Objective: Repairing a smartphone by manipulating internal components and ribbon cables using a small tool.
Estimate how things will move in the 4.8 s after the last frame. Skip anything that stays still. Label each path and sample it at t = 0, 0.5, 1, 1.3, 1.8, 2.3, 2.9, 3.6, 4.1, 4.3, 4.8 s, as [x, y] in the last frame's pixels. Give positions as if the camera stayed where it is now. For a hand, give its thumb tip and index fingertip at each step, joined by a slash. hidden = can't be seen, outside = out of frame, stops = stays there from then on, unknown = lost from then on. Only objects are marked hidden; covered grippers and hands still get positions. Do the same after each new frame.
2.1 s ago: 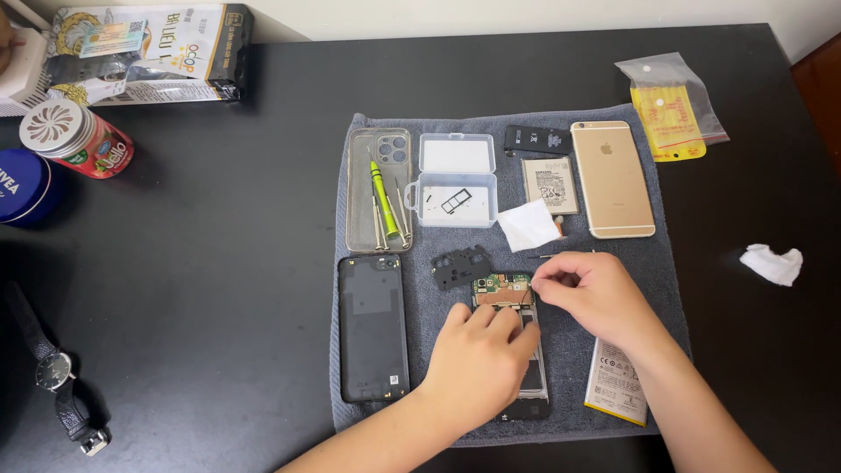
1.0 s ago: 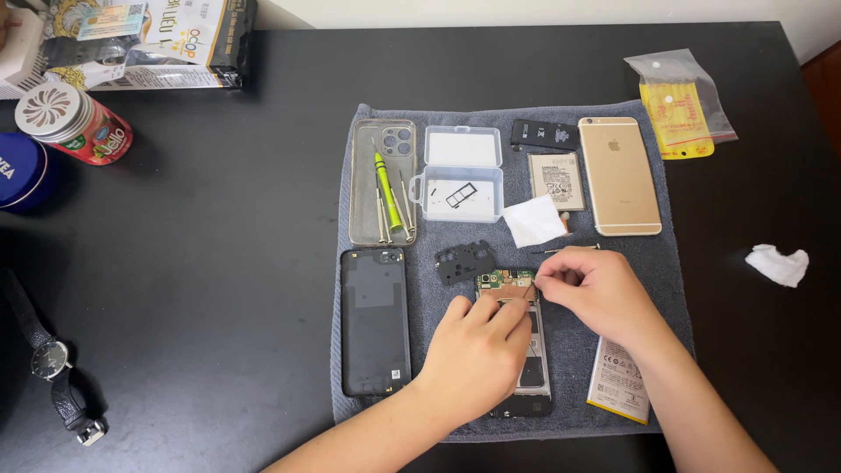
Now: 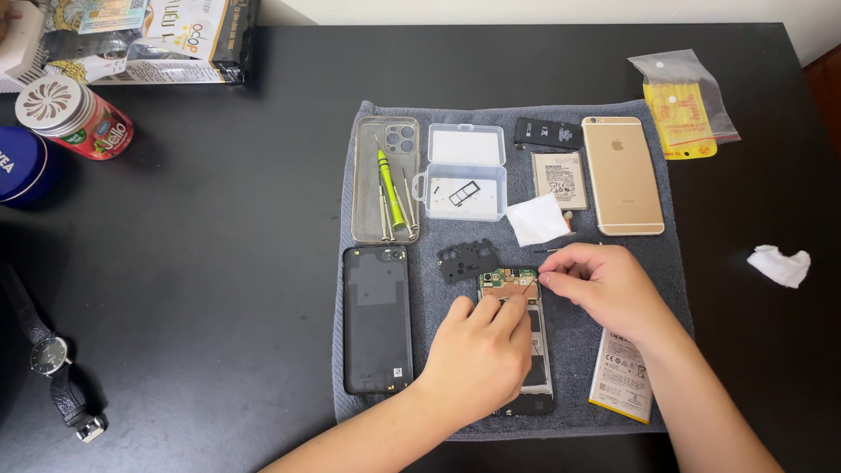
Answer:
thin black antenna cable: [531, 288] [530, 288] [530, 289] [530, 290] [532, 290] [530, 289] [535, 290] [536, 305] [527, 310] [521, 311] [522, 306]
left hand: [526, 336]/[516, 322] [526, 335]/[519, 320] [528, 337]/[521, 322] [530, 338]/[520, 330] [530, 339]/[521, 331] [523, 340]/[517, 342] [515, 325]/[530, 314] [531, 341]/[525, 340] [549, 339]/[522, 341] [543, 334]/[525, 334] [532, 321]/[531, 334]
right hand: [544, 279]/[540, 279] [541, 276]/[539, 281] [540, 276]/[538, 280] [539, 278]/[537, 280] [538, 277]/[534, 280] [537, 277]/[534, 280] [541, 275]/[533, 277] [542, 302]/[543, 313] [534, 312]/[539, 318] [527, 313]/[536, 320] [529, 304]/[534, 311]

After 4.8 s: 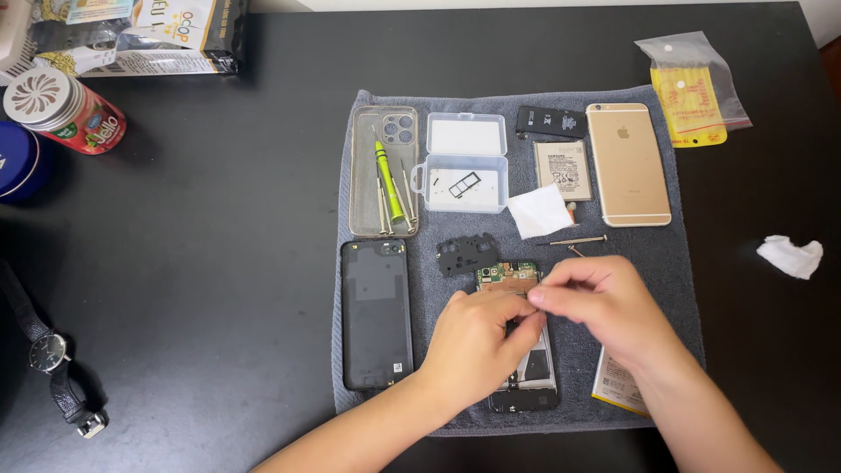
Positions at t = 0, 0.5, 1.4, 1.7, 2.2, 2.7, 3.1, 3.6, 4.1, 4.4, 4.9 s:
thin black antenna cable: [526, 300] [534, 294] [529, 284] [525, 282] [529, 282] [533, 284] [533, 302] [537, 319] [540, 304] [535, 303] [535, 292]
left hand: [536, 316]/[534, 328] [535, 323]/[528, 341] [514, 309]/[528, 295] [515, 306]/[526, 290] [525, 313]/[520, 331] [519, 321]/[511, 338] [526, 322]/[512, 336] [537, 311]/[535, 314] [533, 314]/[528, 332] [536, 320]/[533, 334] [512, 312]/[511, 319]
right hand: [533, 298]/[537, 305] [560, 282]/[548, 276] [544, 269]/[538, 274] [545, 271]/[543, 275] [548, 277]/[550, 284] [546, 306]/[557, 311] [547, 305]/[556, 320] [539, 323]/[548, 337] [552, 302]/[545, 299] [548, 303]/[545, 310] [549, 285]/[542, 289]

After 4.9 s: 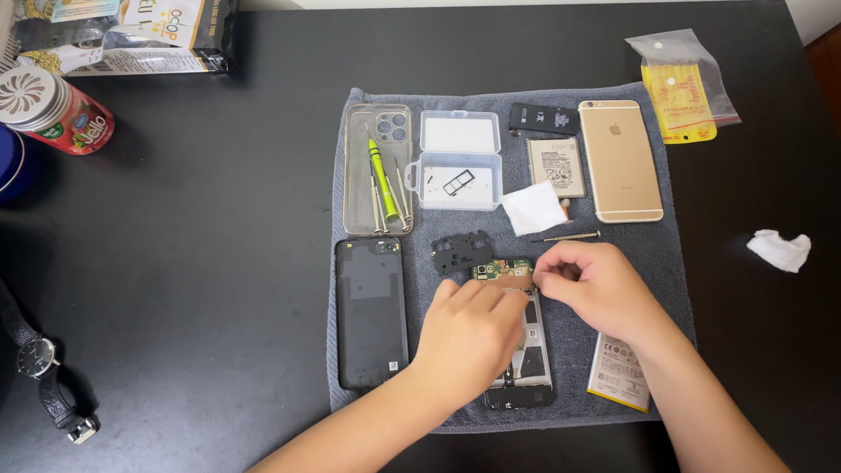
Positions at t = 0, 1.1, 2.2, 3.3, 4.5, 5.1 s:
left hand: [507, 309]/[506, 316] [505, 300]/[512, 298] [506, 305]/[514, 297] [502, 306]/[508, 304] [510, 298]/[517, 290] [505, 296]/[509, 290]
right hand: [543, 282]/[537, 286] [540, 269]/[535, 268] [537, 268]/[531, 270] [543, 270]/[533, 266] [548, 265]/[536, 261] [544, 272]/[534, 260]

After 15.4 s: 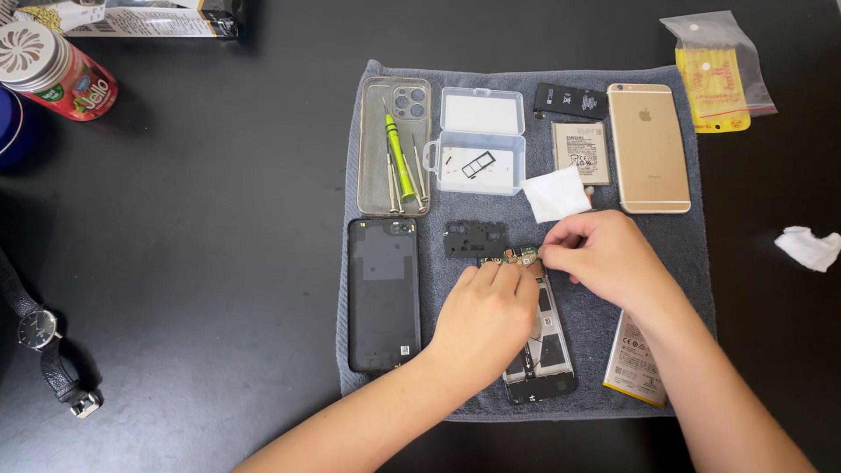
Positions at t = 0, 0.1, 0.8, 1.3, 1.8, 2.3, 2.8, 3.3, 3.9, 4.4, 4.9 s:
left hand: [516, 288]/[523, 278] [514, 288]/[523, 277] [512, 290]/[522, 277] [515, 291]/[523, 279] [517, 289]/[524, 278] [515, 289]/[522, 279] [513, 287]/[521, 281] [515, 286]/[522, 278] [515, 289]/[523, 279] [529, 301]/[527, 280] [540, 304]/[537, 284]

